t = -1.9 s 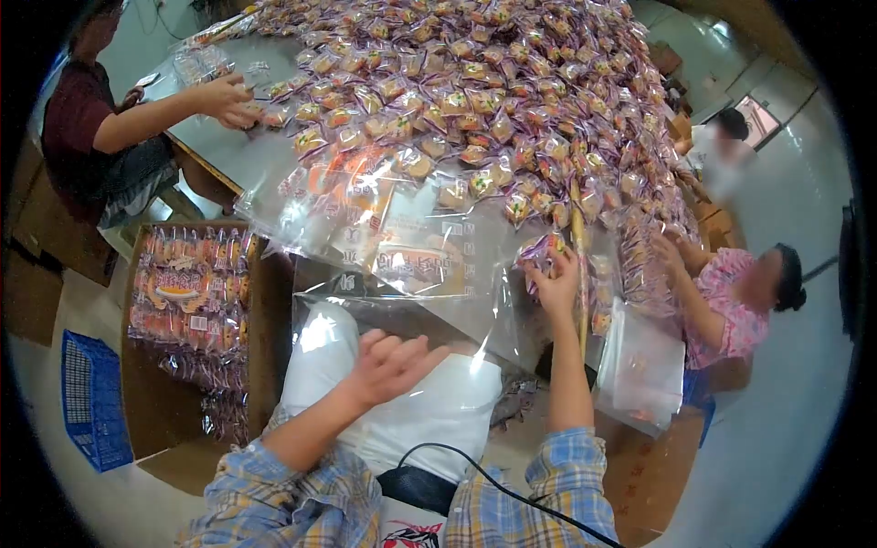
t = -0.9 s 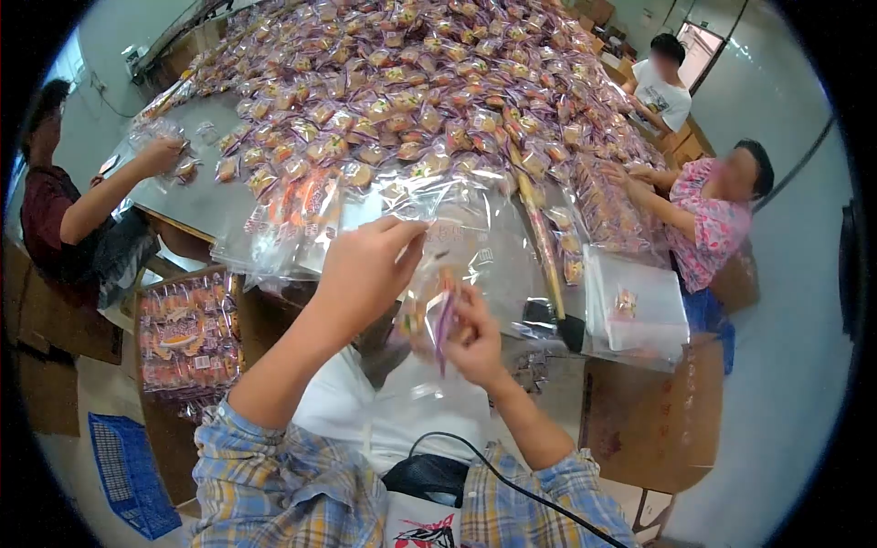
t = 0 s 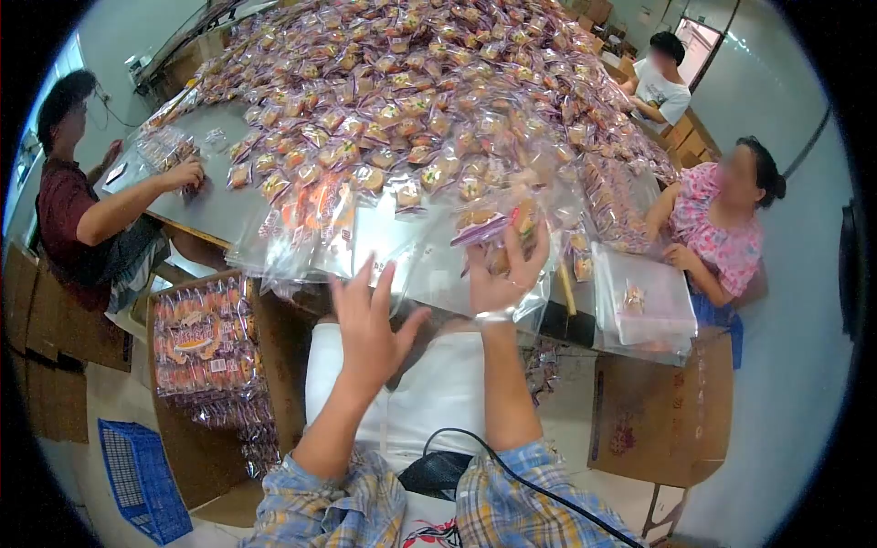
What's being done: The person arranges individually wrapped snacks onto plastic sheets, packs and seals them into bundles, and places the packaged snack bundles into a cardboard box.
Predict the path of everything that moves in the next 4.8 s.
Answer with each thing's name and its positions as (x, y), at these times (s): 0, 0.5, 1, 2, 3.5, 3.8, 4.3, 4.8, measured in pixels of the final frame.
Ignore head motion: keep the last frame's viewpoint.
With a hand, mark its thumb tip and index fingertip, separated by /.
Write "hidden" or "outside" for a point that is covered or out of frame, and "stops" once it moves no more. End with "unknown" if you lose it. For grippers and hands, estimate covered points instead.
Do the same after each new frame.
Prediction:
clear printed plastic bag: (496, 219) (540, 214) (557, 221) (449, 262) (457, 272) (442, 278) (442, 287) (443, 292)
handful of purple-wrapped snacks: (496, 223) (553, 214) (551, 147) (454, 250) (441, 262) stops
left hand: (418, 304)/(394, 267) (445, 343)/(449, 335) (503, 385)/(486, 347) (353, 256)/(342, 244) (479, 343)/(479, 318) (464, 345)/(466, 328) (492, 359)/(496, 340) (504, 374)/(510, 351)
right hand: (470, 245)/(505, 221) (518, 208)/(569, 201) (535, 174)/(579, 131) (429, 280)/(429, 246) (474, 284)/(478, 265) (449, 311)/(436, 280) (457, 305)/(471, 264) (470, 309)/(473, 275)

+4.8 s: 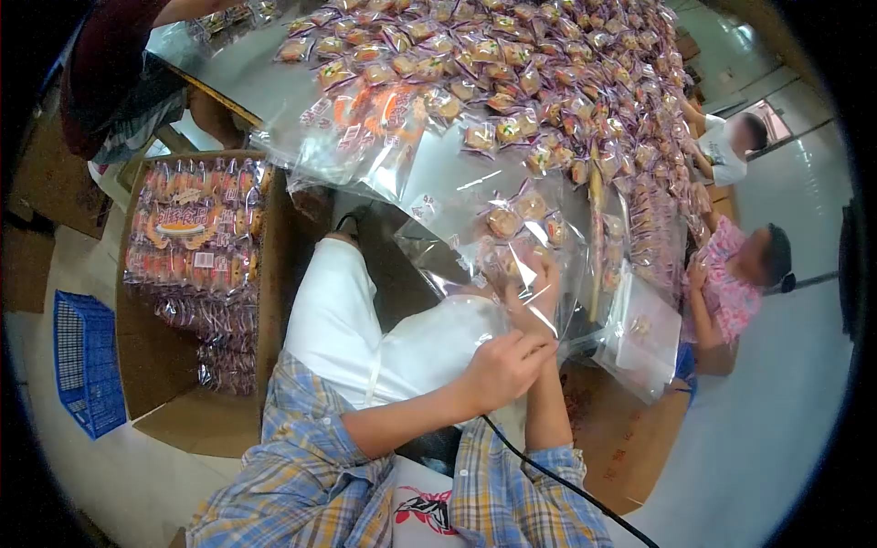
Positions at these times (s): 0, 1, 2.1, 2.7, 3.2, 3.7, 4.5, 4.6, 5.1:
clear printed plastic bag: (500, 258) (524, 241) (516, 244) (512, 243) (514, 246) (518, 248) stops
purple-wrapped snack cake: hidden hidden (471, 204) (447, 200) (454, 206) (445, 195) stops
left hand: (537, 365)/(553, 346) (549, 329)/(571, 310) (522, 353)/(544, 333) (504, 343)/(521, 317) (445, 220)/(408, 199) (469, 203)/(422, 169) stops
right hand: (510, 281)/(528, 249) (527, 211)/(536, 199) (464, 217)/(461, 173) (441, 214)/(456, 184) (455, 227)/(467, 205) (502, 219)/(522, 190) (487, 214)/(496, 195) (483, 217)/(499, 195) (474, 221)/(495, 202)

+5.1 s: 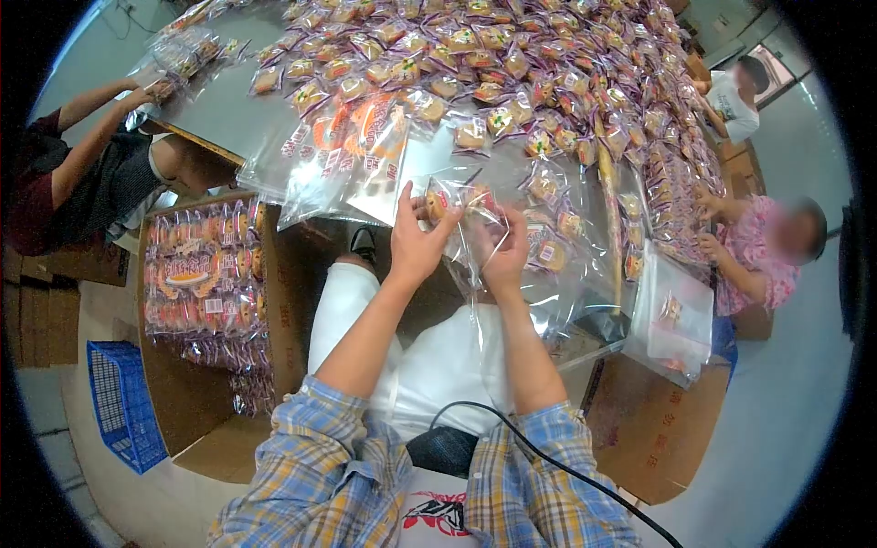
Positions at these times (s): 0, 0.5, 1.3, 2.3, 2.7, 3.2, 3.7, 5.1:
purple-wrapped snack cake: (436, 205) (443, 193) hidden (447, 188) (447, 184) (449, 184) (447, 181) (437, 177)
purple-wrapped snack cake: (481, 203) (478, 190) hidden hidden (471, 186) (471, 186) (473, 174) (464, 174)
purple-wrapped snack cake: (548, 253) (548, 253) (548, 253) (486, 188) (494, 182) (496, 188) (497, 186) (489, 188)
left hand: (459, 213)/(407, 185) (464, 192)/(421, 170) (470, 214)/(481, 185) (438, 170)/(423, 147) (438, 170)/(424, 151) (437, 169)/(424, 150) (438, 169)/(424, 151) (427, 168)/(419, 171)
right hand: (473, 228)/(493, 204) (478, 209)/(495, 190) (491, 233)/(499, 201) (474, 215)/(491, 185) (501, 202)/(518, 186) (493, 206)/(503, 177) (483, 194)/(500, 175) (474, 196)/(502, 173)

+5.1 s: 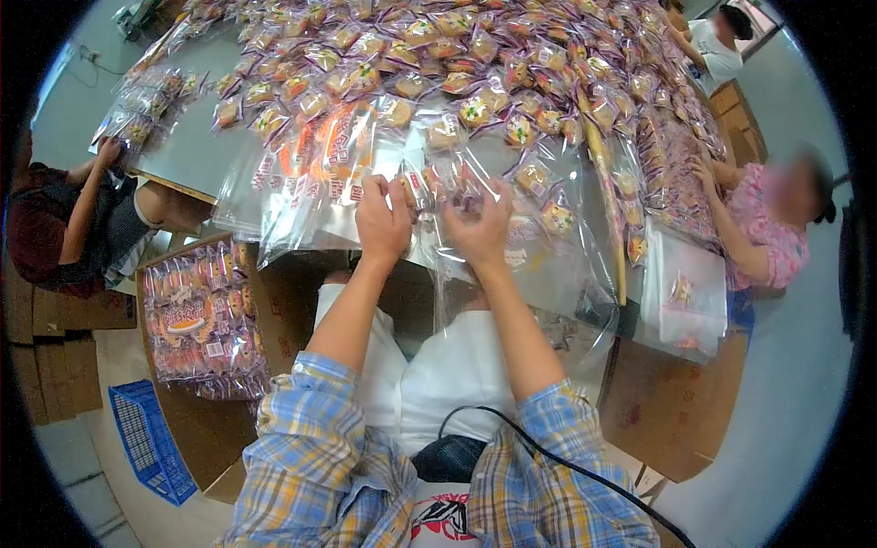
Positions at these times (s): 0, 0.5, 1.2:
left hand: (396, 182)/(390, 185) (397, 182)/(402, 199) (399, 181)/(399, 203)
right hand: (452, 203)/(478, 174) (470, 209)/(495, 175) (530, 236)/(547, 203)

